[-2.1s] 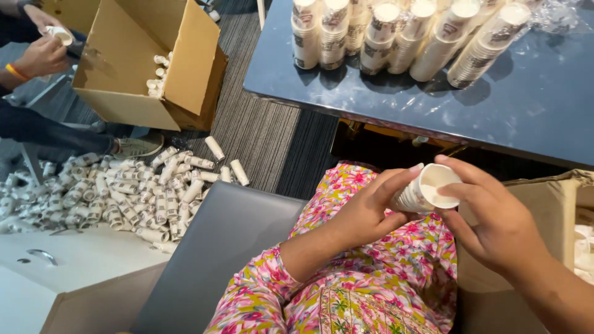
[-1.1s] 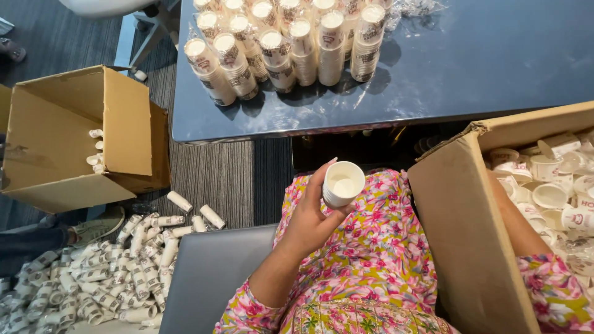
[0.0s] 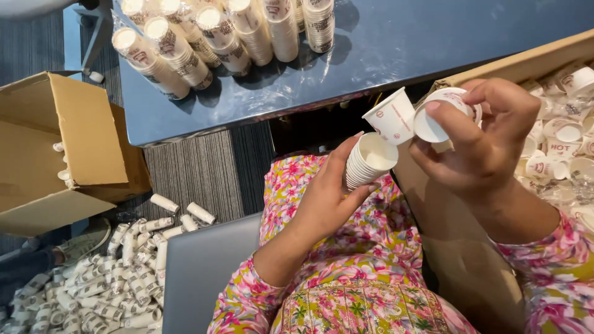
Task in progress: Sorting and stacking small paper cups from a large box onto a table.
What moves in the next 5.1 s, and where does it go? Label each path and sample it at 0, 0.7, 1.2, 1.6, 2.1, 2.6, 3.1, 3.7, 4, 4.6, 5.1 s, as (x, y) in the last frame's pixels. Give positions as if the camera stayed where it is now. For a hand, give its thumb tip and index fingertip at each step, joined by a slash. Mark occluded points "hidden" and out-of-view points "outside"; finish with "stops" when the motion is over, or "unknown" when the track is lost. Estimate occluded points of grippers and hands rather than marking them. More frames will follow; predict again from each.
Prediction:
tall stack of white paper cups: (369, 161) (344, 149) (363, 165) (343, 166) (340, 163) (378, 165) (377, 168) (411, 163) (383, 167) (344, 172) (360, 160)
white paper cup with red print: (391, 116) (347, 142) hidden hidden hidden hidden hidden hidden hidden hidden hidden
white paper cup with red print: (445, 116) (409, 156) (390, 161) (346, 162) hidden hidden hidden hidden hidden hidden hidden
few nested paper cups: hidden hidden hidden hidden hidden (442, 155) (409, 164) hidden hidden hidden hidden
left hand: (374, 188)/(357, 134) (340, 179)/(325, 132) (354, 187)/(356, 146) (343, 194)/(324, 142) (350, 188)/(332, 141) (375, 189)/(372, 146) (367, 198)/(347, 145) (384, 213)/(367, 155) (386, 208)/(358, 135) (358, 192)/(352, 153) (358, 185)/(351, 146)
right hand: (413, 133)/(432, 109) (396, 176)/(404, 150) (377, 199)/(365, 156) outside (480, 122)/(487, 118) (457, 189)/(470, 173) (421, 190)/(425, 177) (430, 190)/(455, 127) (442, 179)/(490, 100) (471, 149)/(465, 142) (590, 132)/outside

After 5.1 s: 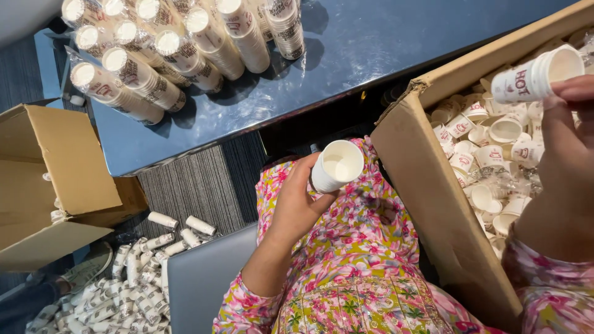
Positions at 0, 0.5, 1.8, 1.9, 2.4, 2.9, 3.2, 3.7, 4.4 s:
tall stack of white paper cups: (336, 168) (347, 158) (451, 96) (445, 98) (439, 95) (450, 99) (483, 111) (368, 116) (341, 140)
clear printed plastic sleeve: hidden hidden outside outside outside outside (335, 114) (309, 180) (291, 189)
few nested paper cups: (536, 77) (363, 133) hidden hidden hidden hidden hidden hidden hidden
left hand: (338, 193)/(324, 155) (347, 198)/(323, 147) outside outside outside outside (354, 127)/(340, 103) (332, 206)/(309, 167) (318, 208)/(275, 163)
right hand: (554, 109)/(560, 104) (384, 172)/(380, 144) (422, 133)/(539, 71) (423, 134)/(538, 69) (414, 136)/(527, 66) (419, 141)/(552, 78) (427, 153)/(584, 125) (362, 175)/(449, 38) (338, 189)/(401, 124)

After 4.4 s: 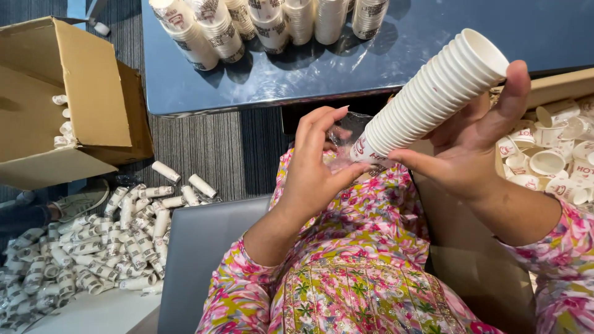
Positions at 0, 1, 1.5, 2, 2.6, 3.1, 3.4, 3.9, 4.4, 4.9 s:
tall stack of white paper cups: (427, 100) (358, 136) (316, 177) (273, 178) (283, 167) (282, 168) (272, 177) (268, 184) (286, 189) (285, 203)
clear printed plastic sleeve: (351, 139) (345, 138) (306, 181) (272, 181) (283, 163) (284, 169) (273, 178) (267, 182) (283, 191) (283, 205)
left hand: (368, 169)/(345, 109) (370, 158)/(337, 108) (332, 192)/(306, 157) (268, 192)/(256, 177) (309, 205)/(259, 173) (282, 182)/(277, 179) (288, 183)/(279, 182) (291, 203)/(260, 199) (308, 191)/(283, 186) (293, 187)/(275, 192)
right hand: (394, 155)/(522, 85) (390, 151)/(380, 127) (331, 164)/(312, 148) (300, 172)/(284, 153) (314, 137)/(310, 132) (312, 149)/(305, 145) (298, 183)/(284, 172) (304, 192)/(290, 180) (298, 189)/(292, 178) (303, 201)/(278, 176)

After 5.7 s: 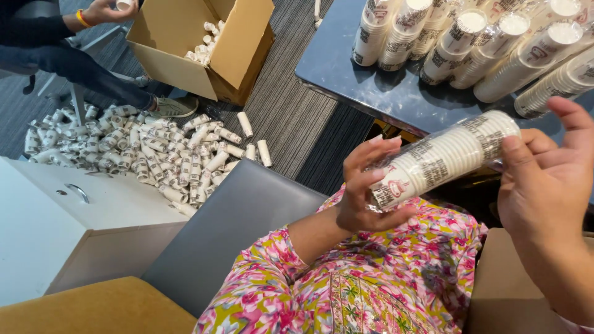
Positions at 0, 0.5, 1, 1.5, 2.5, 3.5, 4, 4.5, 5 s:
tall stack of white paper cups: (441, 160) (417, 169) (398, 196) (395, 73) (418, 39) (442, 26) stops
clear printed plastic sleeve: (441, 160) (417, 169) (398, 196) (395, 73) (418, 39) (442, 26) stops
left hand: (417, 214)/(379, 171) (403, 214)/(354, 151) (429, 213)/(410, 162) (412, 94)/(388, 63) (423, 74)/(396, 55) outside outside outside outside
right hand: (512, 138)/(553, 112) (473, 153)/(491, 114) (433, 164)/(426, 145) (494, 129)/(497, 103) (458, 139)/(459, 117) outside outside outside outside

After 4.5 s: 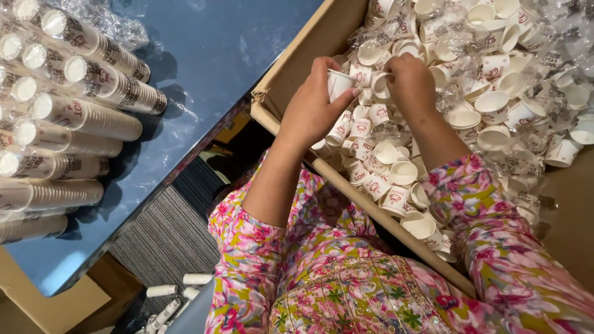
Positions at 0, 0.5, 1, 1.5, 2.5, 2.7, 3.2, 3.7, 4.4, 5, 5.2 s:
short stack of white paper cups: (339, 85) (346, 87) (355, 77) (360, 94) (359, 99) (365, 99) (359, 99) (360, 95) (369, 105) (366, 97) (365, 102)
white paper cup with red print: (382, 85) (379, 88) (359, 72) hidden hidden hidden hidden hidden hidden hidden hidden
white paper cup with red print: hidden hidden (394, 101) (362, 88) hidden hidden hidden hidden hidden hidden hidden
white paper cup with red print: hidden hidden hidden hidden (407, 76) (369, 96) hidden hidden hidden hidden hidden
left hand: (355, 93)/(332, 67) (348, 111)/(348, 69) (360, 112)/(349, 42) (362, 114)/(358, 87) (359, 122)/(359, 80) (364, 120)/(360, 72) (356, 122)/(361, 77) (358, 120)/(365, 74) (362, 127)/(372, 61) (357, 121)/(366, 64) (357, 122)/(366, 64)
right hand: (390, 73)/(389, 70) (411, 77)/(396, 67) (406, 87)/(398, 77) (411, 97)/(407, 80) (408, 85)/(409, 64) (376, 105)/(375, 79) (384, 112)/(379, 102) (406, 75)/(406, 63) (379, 89)/(377, 82) (408, 90)/(406, 80) (407, 78)/(406, 69)

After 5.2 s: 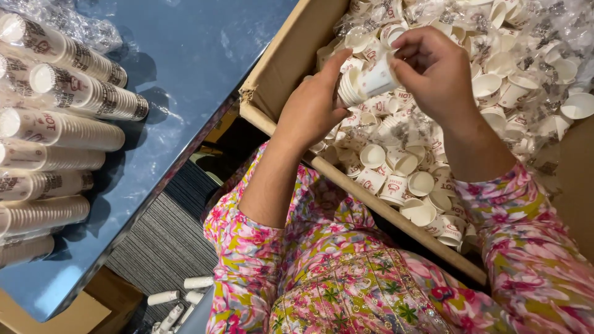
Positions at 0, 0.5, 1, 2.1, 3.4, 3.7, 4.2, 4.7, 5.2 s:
short stack of white paper cups: (352, 89) (361, 93) (348, 91) (342, 80) (331, 79) (353, 90) (340, 75) (349, 84) (345, 79)
white paper cup with red print: (379, 76) (365, 89) hidden hidden hidden hidden hidden hidden hidden
white paper cup with red print: hidden hidden (392, 50) (344, 73) hidden hidden hidden hidden hidden
white paper cup with red print: hidden hidden hidden hidden (365, 73) (355, 88) (343, 71) hidden hidden
white paper cup with red print: hidden hidden hidden hidden hidden hidden (368, 70) (365, 76) (348, 75)
left hand: (345, 111)/(348, 50) (356, 118)/(366, 72) (361, 114)/(346, 64) (354, 98)/(335, 54) (329, 99)/(329, 55) (354, 113)/(353, 49) (348, 97)/(339, 49) (353, 110)/(347, 43) (348, 104)/(344, 52)
right hand: (394, 60)/(392, 50) (376, 110)/(380, 97) (389, 68)/(400, 53) (337, 145)/(332, 134) (374, 66)/(382, 58) (356, 77)/(356, 67) (382, 69)/(382, 68) (383, 73)/(381, 72) (378, 84)/(360, 78)

